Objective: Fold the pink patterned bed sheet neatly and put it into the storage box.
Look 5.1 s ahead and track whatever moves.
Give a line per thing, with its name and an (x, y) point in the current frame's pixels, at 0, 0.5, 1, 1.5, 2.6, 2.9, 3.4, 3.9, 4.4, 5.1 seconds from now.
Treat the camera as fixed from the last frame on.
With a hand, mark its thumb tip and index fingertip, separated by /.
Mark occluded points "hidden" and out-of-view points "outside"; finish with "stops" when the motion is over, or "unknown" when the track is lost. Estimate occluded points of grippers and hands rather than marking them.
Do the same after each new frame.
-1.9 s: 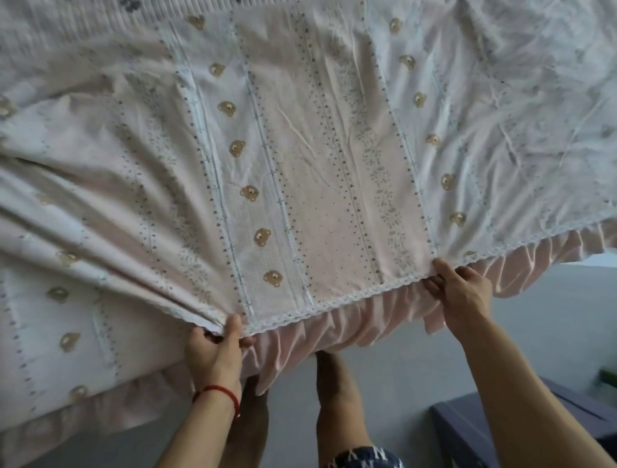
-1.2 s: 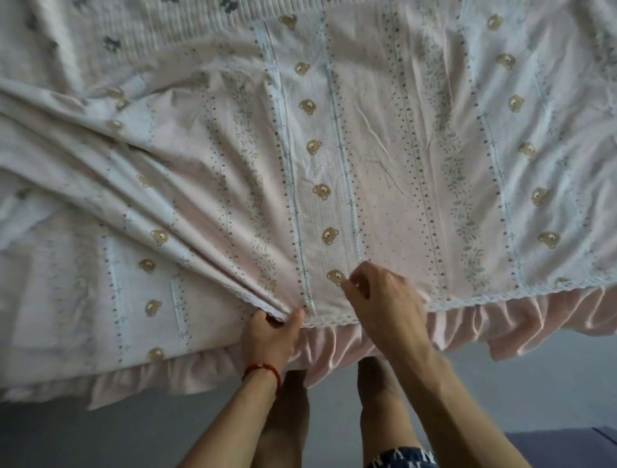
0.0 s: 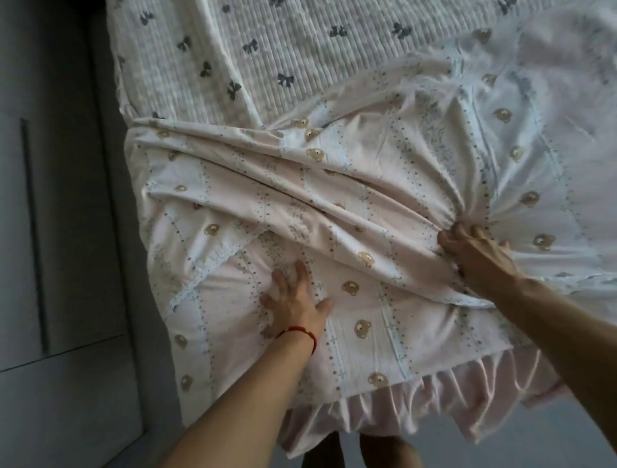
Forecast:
pink patterned bed sheet: (405, 212) (389, 222) (376, 216) (384, 217) (375, 248) (390, 245) (420, 220) (401, 210) (329, 246) (305, 224)
left hand: (331, 296)/(301, 261) (229, 223)/(243, 233) (224, 232)/(231, 230) (153, 312)/(162, 294) (191, 403)/(179, 391) (275, 342)/(285, 283) (291, 343)/(285, 277) (292, 343)/(288, 275) (191, 302)/(220, 284) (128, 174)/(122, 168)
right hand: (459, 268)/(444, 245) (338, 267)/(336, 226) (349, 258)/(349, 266) (347, 287)/(349, 294) (372, 376)/(377, 383) (365, 375)/(388, 389) (326, 359)/(321, 381) (247, 369)/(259, 378) (210, 398)/(198, 421) (123, 429)/(160, 434)

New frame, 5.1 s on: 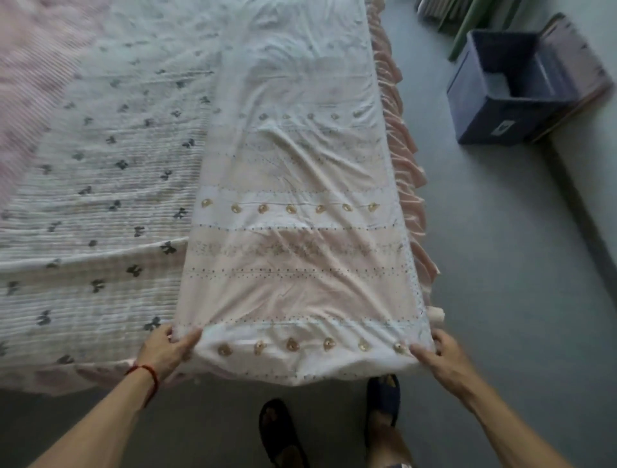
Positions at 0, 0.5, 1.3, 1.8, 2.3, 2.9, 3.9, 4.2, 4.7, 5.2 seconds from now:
pink patterned bed sheet: (299, 174) (274, 149) (302, 215) (291, 250) (305, 265) (298, 261) (289, 162) (298, 168) (304, 209) (305, 219)
left hand: (200, 334)/(192, 341) (132, 370)/(142, 373) (91, 459)/outside outside outside outside (130, 411)/(139, 396) (174, 305)/(171, 307) (196, 274)/(197, 283) (198, 273)/(197, 288)
right hand: (408, 342)/(419, 342) (481, 425)/(478, 428) (551, 435)/(530, 435) (546, 454)/(534, 451) outside/(567, 415) outside (485, 388)/(480, 383) (439, 290)/(428, 288) (413, 266)/(417, 282) (412, 279)/(422, 287)

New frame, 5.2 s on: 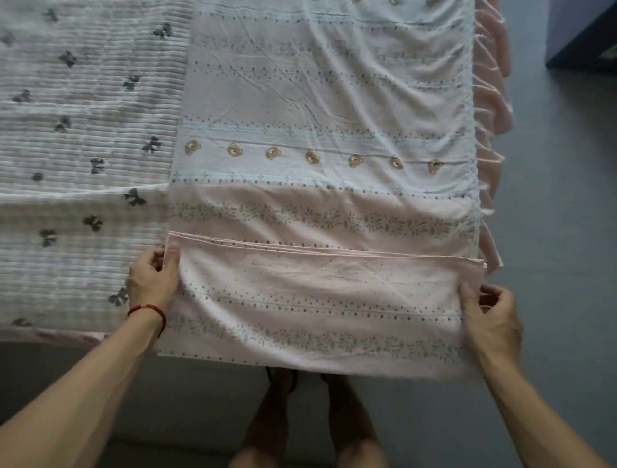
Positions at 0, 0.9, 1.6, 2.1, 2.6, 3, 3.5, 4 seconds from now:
pink patterned bed sheet: (328, 178) (328, 135) (337, 28) (333, 67) (334, 76) (331, 82) (337, 83) (335, 75)
left hand: (176, 242)/(177, 258) (134, 321)/(133, 340) (155, 131)/(153, 136) (181, 119)/(183, 139) (184, 154)/(174, 173) (301, 150)/(297, 123) (235, 173)/(228, 136) (230, 233)/(245, 185)
right hand: (467, 281)/(477, 290) (486, 351)/(509, 344) (490, 136)/(487, 154) (476, 146)/(472, 173) (459, 191)/(475, 205) (353, 158)/(361, 124) (404, 189)/(426, 145) (442, 244)/(434, 206)

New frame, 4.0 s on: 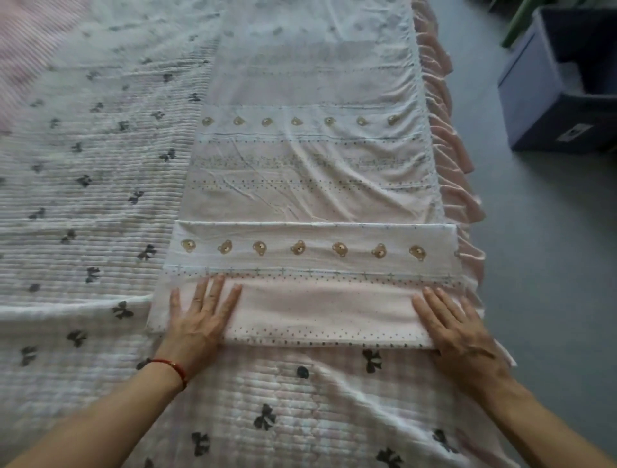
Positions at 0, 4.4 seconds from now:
pink patterned bed sheet: (313, 183) (339, 35)
left hand: (216, 334)/(233, 284) (308, 88)/(281, 104)
right hand: (437, 338)/(422, 297) (365, 84)/(352, 106)

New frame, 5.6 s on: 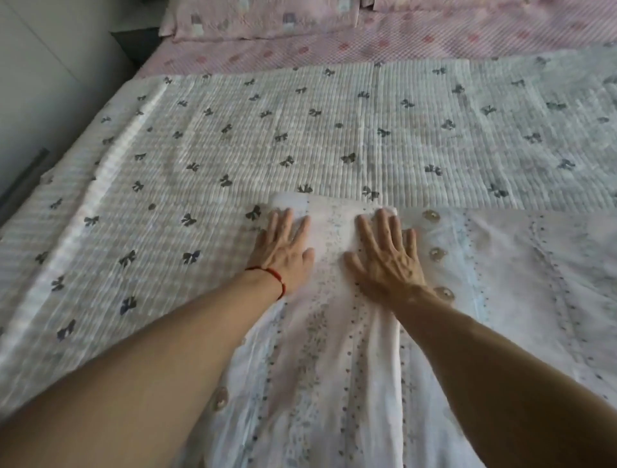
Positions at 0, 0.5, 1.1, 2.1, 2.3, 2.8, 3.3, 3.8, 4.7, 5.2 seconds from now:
pink patterned bed sheet: (405, 338) (401, 395) (443, 417) outside outside outside outside outside outside outside
left hand: (309, 244)/(304, 214) (304, 293)/(296, 262) (250, 373)/(232, 347) outside outside/(588, 342) (500, 419)/(478, 362) outside (455, 290)/(434, 255) outside outside
right hand: (349, 251)/(365, 212) (344, 283)/(362, 248) outside/(449, 404) (599, 405)/(560, 409) outside outside outside (558, 426)/(579, 364) outside outside

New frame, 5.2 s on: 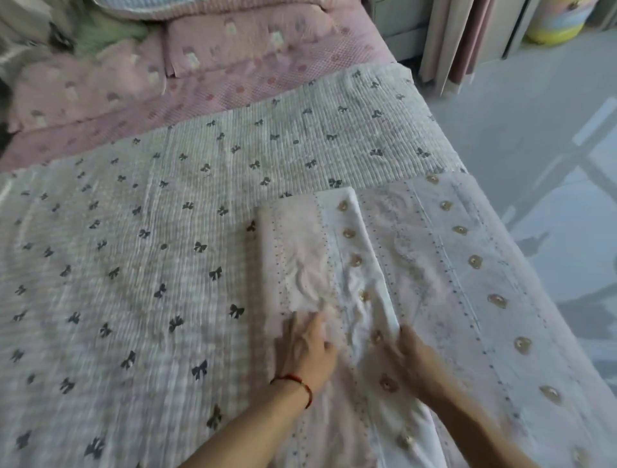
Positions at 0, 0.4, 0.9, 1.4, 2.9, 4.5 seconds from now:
pink patterned bed sheet: (405, 314) (401, 315) (388, 334) (410, 335) hidden (253, 305)
left hand: (327, 338)/(326, 313) (288, 371)/(260, 318) (245, 337)/(277, 286) (259, 260)/(285, 258) unknown
right hand: (374, 332)/(389, 343) (375, 375)/(380, 313) (258, 431)/(275, 363) (311, 419)/(324, 413) unknown

